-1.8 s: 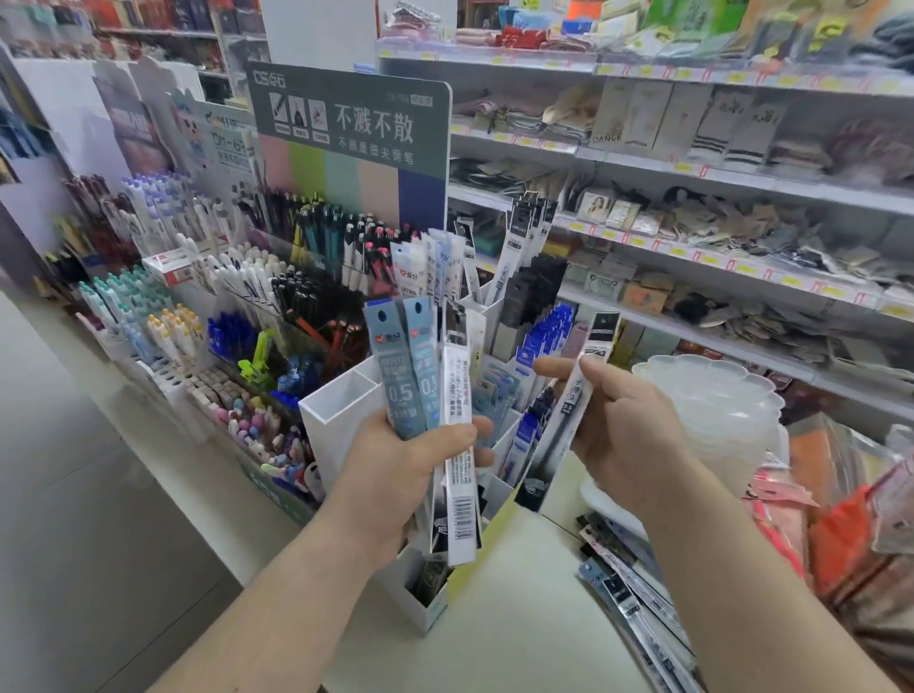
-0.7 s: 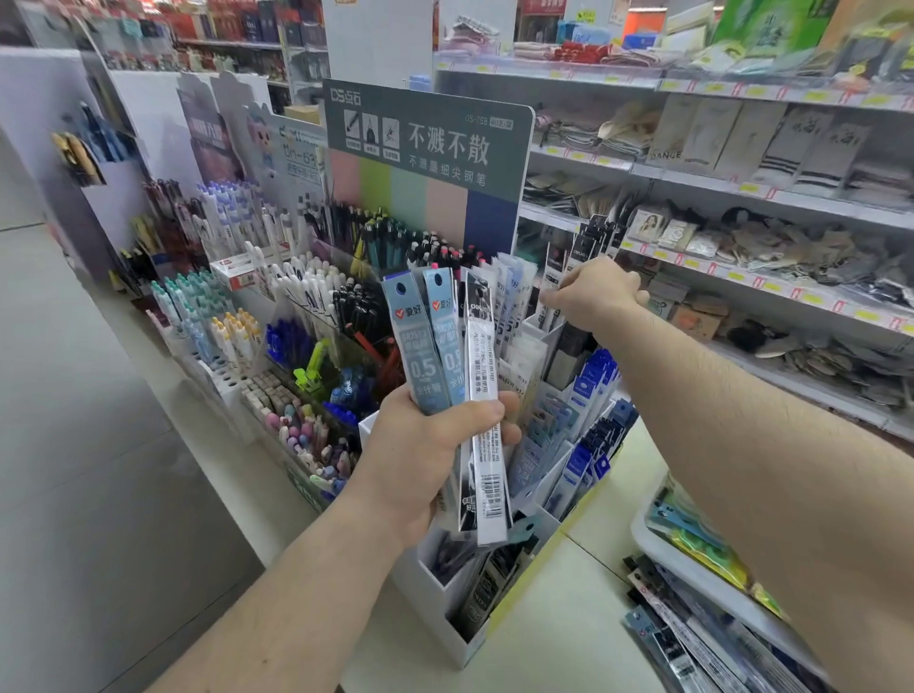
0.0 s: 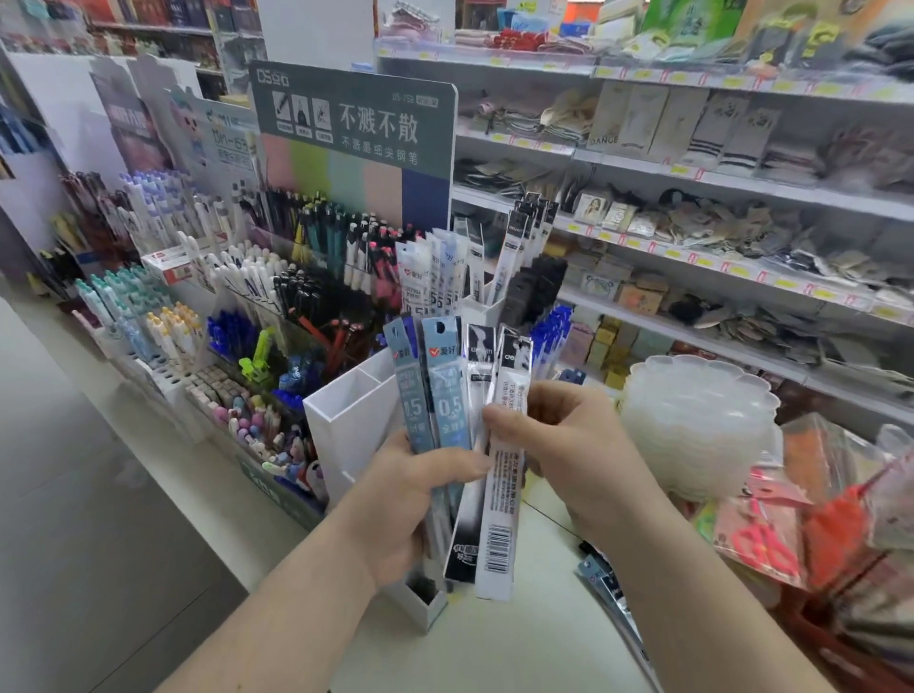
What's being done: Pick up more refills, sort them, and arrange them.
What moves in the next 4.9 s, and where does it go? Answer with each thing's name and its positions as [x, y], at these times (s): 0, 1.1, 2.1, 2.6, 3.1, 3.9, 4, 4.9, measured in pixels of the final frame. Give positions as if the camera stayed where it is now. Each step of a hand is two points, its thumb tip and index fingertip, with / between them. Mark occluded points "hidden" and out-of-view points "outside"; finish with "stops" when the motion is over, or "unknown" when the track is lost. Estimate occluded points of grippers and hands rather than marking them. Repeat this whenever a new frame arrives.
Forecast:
bunch of assorted pen refill packs: [454, 443] [475, 452] [451, 448] [402, 380] [390, 368] [396, 368] [400, 371] [495, 452]
few black-and-white refill packs: [497, 460] [507, 468] [502, 451] [566, 271] [521, 222] [505, 251] [506, 250] hidden
light blue 0.5 refill packs: [433, 421] [459, 436] [439, 433] [399, 380] [387, 369] [396, 368] [400, 371] [517, 449]
left hand: [487, 467]/[503, 420] [509, 472]/[513, 438] [499, 462]/[496, 432] [450, 389]/[448, 367] [437, 378]/[435, 356] [446, 380]/[440, 358] [448, 381]/[444, 360] [519, 487]/[548, 432]
right hand: [485, 410]/[483, 413] [528, 410]/[523, 408] [496, 434]/[508, 453] [556, 276]/[559, 286] [513, 227]/[516, 244] [481, 276]/[498, 285] [479, 273]/[501, 284] [492, 419]/[495, 408]

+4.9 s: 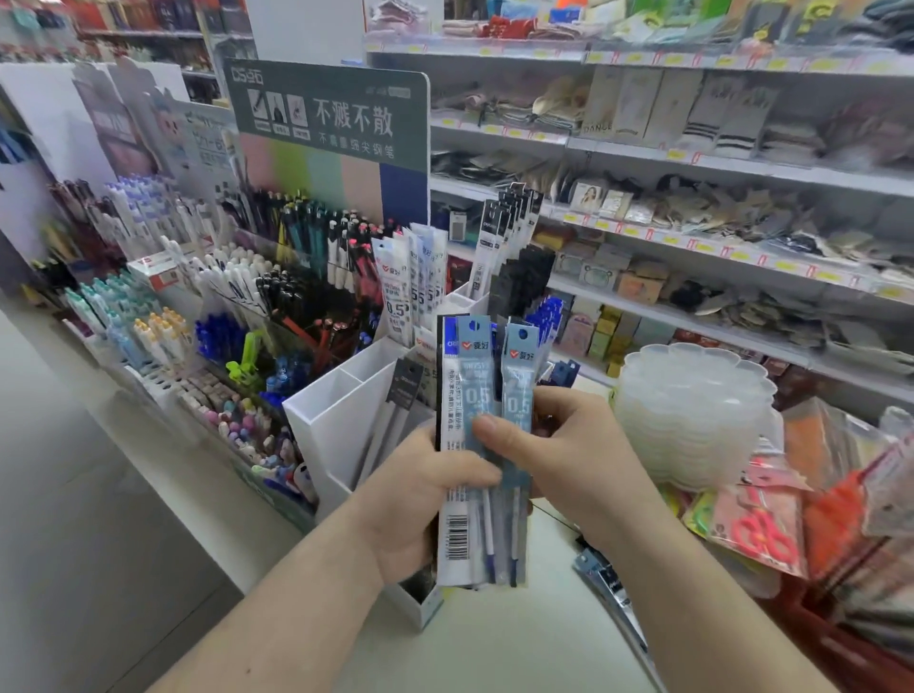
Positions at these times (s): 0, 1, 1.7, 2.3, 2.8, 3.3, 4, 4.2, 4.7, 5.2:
bunch of assorted pen refill packs: [474, 450] [505, 501] [476, 508] [429, 484] [321, 422] [328, 414] [339, 413] [351, 415] [425, 439] [386, 406]
light blue 0.5 refill packs: [497, 446] [579, 509] [538, 504] [486, 476] [591, 349] [508, 367] [476, 405] [475, 408] hidden hidden
black-and-white refill pack: hidden [535, 490] [508, 497] [458, 471] [349, 413] [355, 408] [367, 406] [378, 408] [457, 440] [568, 306]
dark gray refill pack: hidden [516, 458] hidden hidden [317, 388] [326, 384] [342, 386] [354, 387] [431, 409] [408, 397]
blue-topped white refill packs: [454, 450] [484, 502] [462, 513] [416, 486] [302, 427] [311, 420] [325, 418] [336, 419] [407, 443] [382, 406]
left hand: [497, 485]/[530, 427] [547, 535]/[542, 476] [523, 545]/[515, 489] [465, 510]/[465, 457] [362, 433]/[356, 398] [366, 424]/[359, 391] [382, 426]/[374, 396] [390, 428]/[385, 396] [471, 463]/[462, 423] [438, 415]/[430, 391]
right hand: [469, 416]/[474, 405] [538, 462]/[548, 465] [565, 420]/[508, 446] [480, 452]/[468, 453] [578, 347]/[584, 350] [498, 370]/[499, 366] [464, 436]/[455, 435] [465, 443]/[459, 436] [496, 395]/[494, 404] [563, 291]/[562, 328]

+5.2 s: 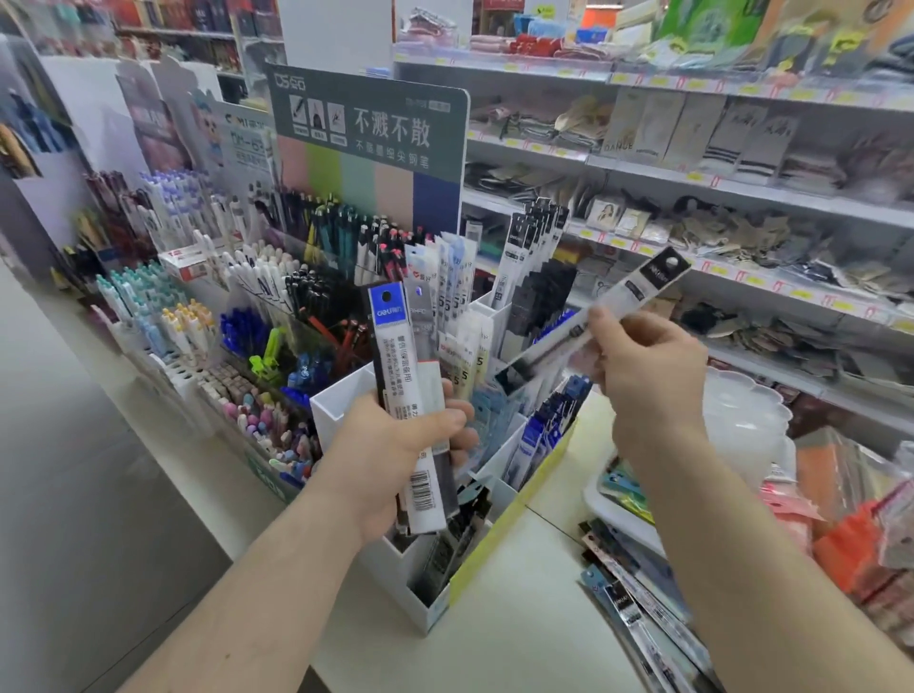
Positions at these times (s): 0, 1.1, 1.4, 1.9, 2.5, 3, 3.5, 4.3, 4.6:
bunch of assorted pen refill packs: [411, 407] [419, 399] [455, 425] [453, 431] [430, 397] [444, 411] [523, 494] [546, 551] [526, 544]
black-and-white refill pack: [593, 320] [501, 260] hidden hidden hidden hidden hidden hidden hidden
dark gray refill pack: [433, 400] [439, 394] [479, 419] [526, 412] [535, 313] [515, 310] hidden hidden hidden
blue-topped white refill packs: [407, 407] [413, 399] [453, 430] [453, 432] [429, 398] [444, 412] [537, 495] [598, 545] [628, 551]
black and dark gray refill packs: hidden hidden hidden hidden hidden hidden hidden [536, 549] [513, 541]
left hand: [461, 419]/[454, 395] [467, 409]/[454, 390] [501, 455]/[506, 412] [495, 449]/[489, 419] [469, 408]/[467, 380] [485, 425]/[477, 389] [550, 509]/[565, 477] [582, 576]/[577, 539] [553, 543]/[558, 526]
right hand: [589, 305]/[585, 342] [510, 260]/[509, 271] [435, 404]/[480, 384] [523, 377]/[540, 393] [525, 316]/[525, 321] [521, 317]/[537, 330] [541, 441]/[542, 445] [589, 486]/[589, 486] [625, 490]/[605, 493]

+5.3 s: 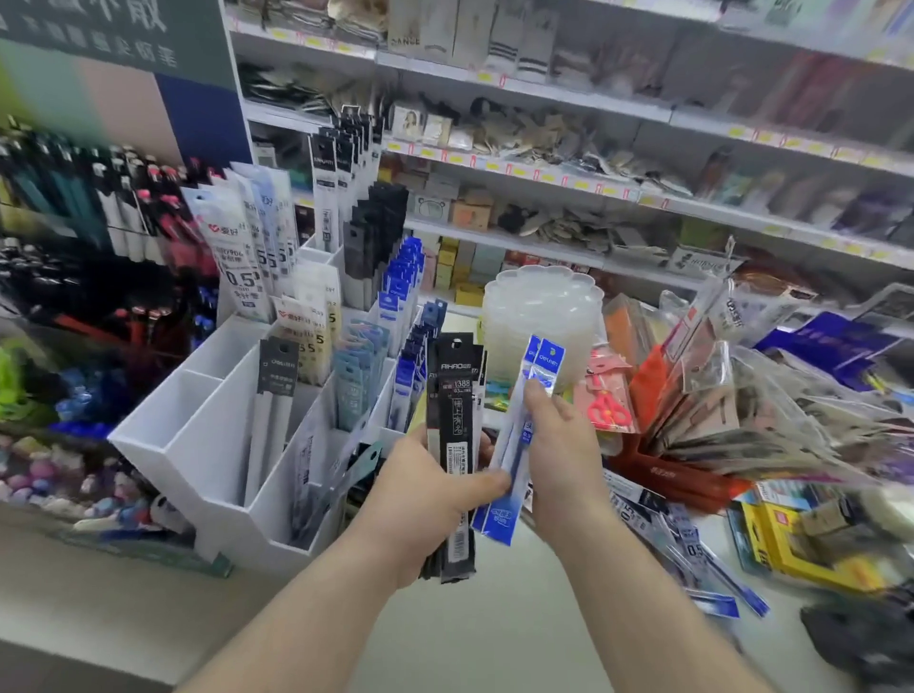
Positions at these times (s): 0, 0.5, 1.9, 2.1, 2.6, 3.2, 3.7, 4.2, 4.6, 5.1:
bunch of assorted pen refill packs: [453, 457] [462, 468] [279, 373] [288, 378] [427, 431] [500, 478] [462, 469] [465, 468] [466, 474] [478, 471]
blue-topped white refill packs: [518, 440] [528, 447] [403, 299] [399, 299] hidden hidden hidden hidden hidden hidden
black and dark gray refill packs: [456, 457] [461, 468] [282, 372] [292, 377] [428, 432] [515, 479] [535, 452] [514, 423] [572, 399] [550, 447]
pair of black-and-white refill packs: hidden hidden hidden hidden hidden hidden [492, 467] [483, 477] [475, 484] [484, 479]
black-topped white refill pack: hidden hidden hidden hidden hidden hidden [433, 452] [447, 447] [452, 454] [467, 450]
left hand: [502, 480]/[485, 456] [503, 474]/[495, 464] [340, 376]/[328, 361] [347, 381]/[332, 366] [478, 425]/[463, 419] [520, 489]/[537, 459] [495, 480]/[489, 450] [510, 489]/[499, 451] [499, 505]/[489, 468] [534, 483]/[544, 466]
right hand: [522, 376]/[500, 397] [543, 378]/[510, 417] [401, 334]/[398, 335] [406, 339]/[397, 341] [476, 339]/[476, 347] [505, 436]/[496, 443] [534, 419]/[519, 418] [455, 448]/[484, 441] [561, 364]/[565, 369] [539, 387]/[519, 400]

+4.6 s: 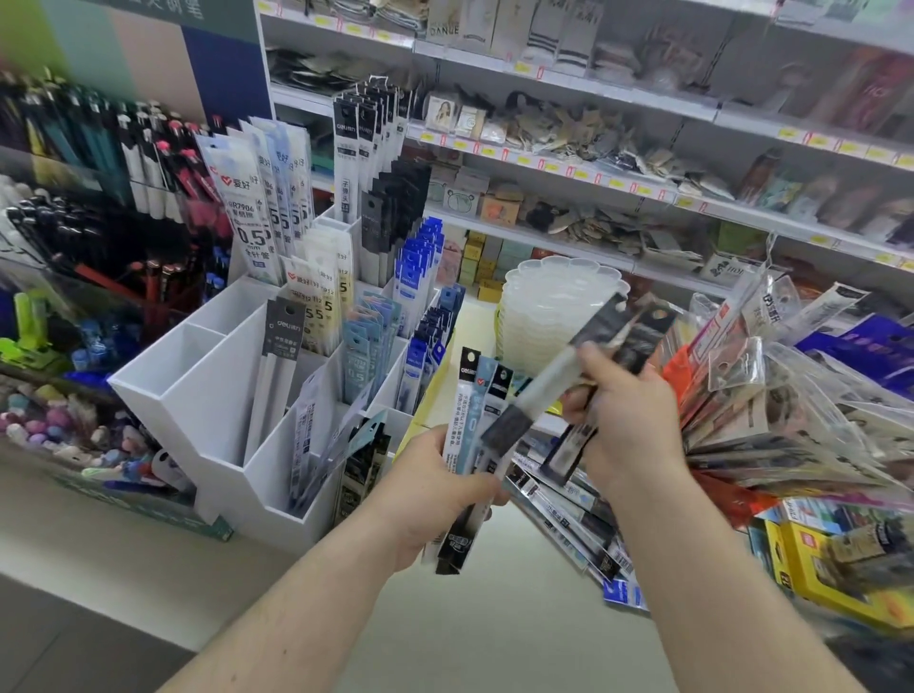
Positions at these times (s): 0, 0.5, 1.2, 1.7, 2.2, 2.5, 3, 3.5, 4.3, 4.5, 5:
bunch of assorted pen refill packs: [468, 457] [480, 453] [460, 452] [346, 365] [252, 334] [260, 341] [319, 357] [455, 396] [351, 382] [280, 336] [253, 317]
black and dark gray refill packs: [586, 386] [558, 435] [523, 427] [538, 291] [399, 210] [390, 220] [373, 201] hidden hidden hidden hidden
pair of black-and-white refill packs: [477, 469] [486, 462] [467, 461] [362, 381] [273, 347] [276, 354] [335, 363] [481, 400] [467, 358] [481, 233] [376, 131]
black-topped white refill pack: [456, 436] [470, 430] [450, 432] [322, 342] [217, 312] [224, 321] [290, 351] [431, 395] [337, 383] [264, 338] [239, 320]
single light blue refill pack: [473, 429] [485, 419] [465, 420] [338, 333] [238, 310] [242, 316] [302, 341] [445, 385] [369, 375] [298, 331] [273, 311]
left hand: [501, 491]/[493, 453] [538, 470]/[550, 453] [506, 460]/[514, 430] [400, 362]/[401, 338] [312, 322]/[309, 296] [311, 330]/[310, 305] [372, 337]/[372, 321] [462, 396]/[496, 363] [383, 359]/[394, 333] [309, 313]/[323, 292] [284, 294]/[301, 271]
right hand: [577, 349]/[579, 354] [551, 372]/[529, 385] [519, 403]/[513, 389] [538, 282]/[543, 285] [401, 211]/[393, 222] [370, 250]/[383, 264] [408, 240]/[397, 230] [464, 339]/[453, 346] [466, 324]/[471, 332] [489, 210]/[501, 223] [370, 117]/[380, 123]

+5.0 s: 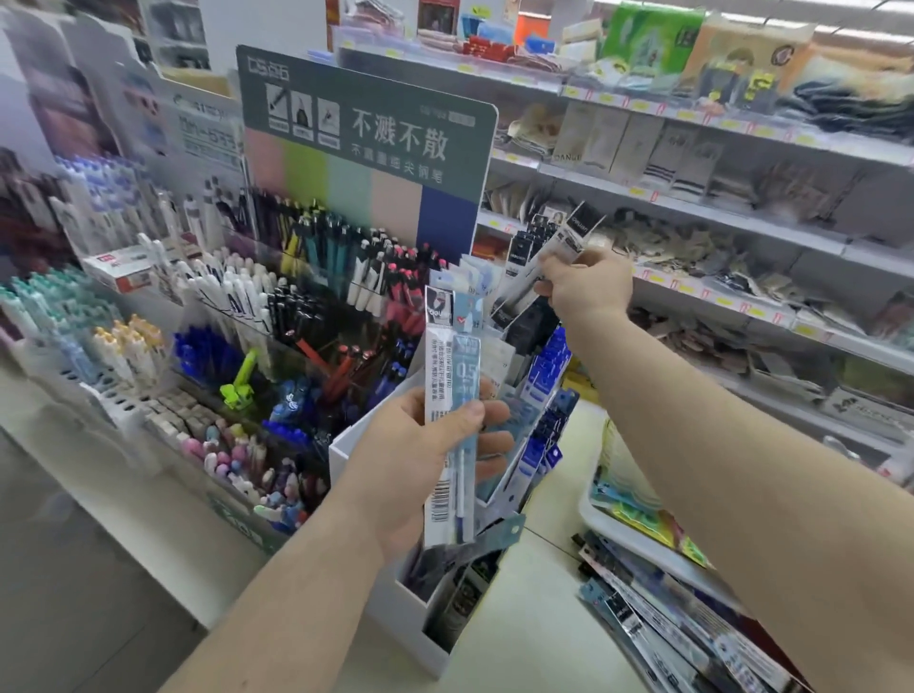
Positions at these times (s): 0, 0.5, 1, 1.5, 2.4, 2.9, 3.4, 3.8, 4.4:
bunch of assorted pen refill packs: [451, 417] [440, 416] [464, 427] [540, 463] [574, 542] [584, 548] [586, 559] [592, 588] [560, 471]
black-topped white refill pack: [440, 417] [428, 416] [451, 428] [530, 463] [664, 544] [684, 557] [714, 559] [667, 587] [607, 487]
single light blue refill pack: [467, 414] [455, 413] [478, 424] [560, 459] [720, 524] [703, 529] [729, 535] [675, 557] [625, 474]
left hand: [479, 403]/[494, 385] [469, 402]/[482, 384] [491, 410]/[503, 394] [579, 444]/[587, 432] [593, 509]/[621, 504] [592, 535]/[632, 525] [613, 536]/[655, 542] [609, 579]/[640, 590] [572, 575]/[533, 519]
right hand: [542, 254]/[552, 261] [547, 258]/[555, 274] [493, 296]/[510, 308] [543, 397]/[538, 415] [677, 480]/[670, 476] [645, 500]/[647, 497] [657, 506]/[671, 517] [606, 534]/[615, 536] [591, 446]/[594, 457]

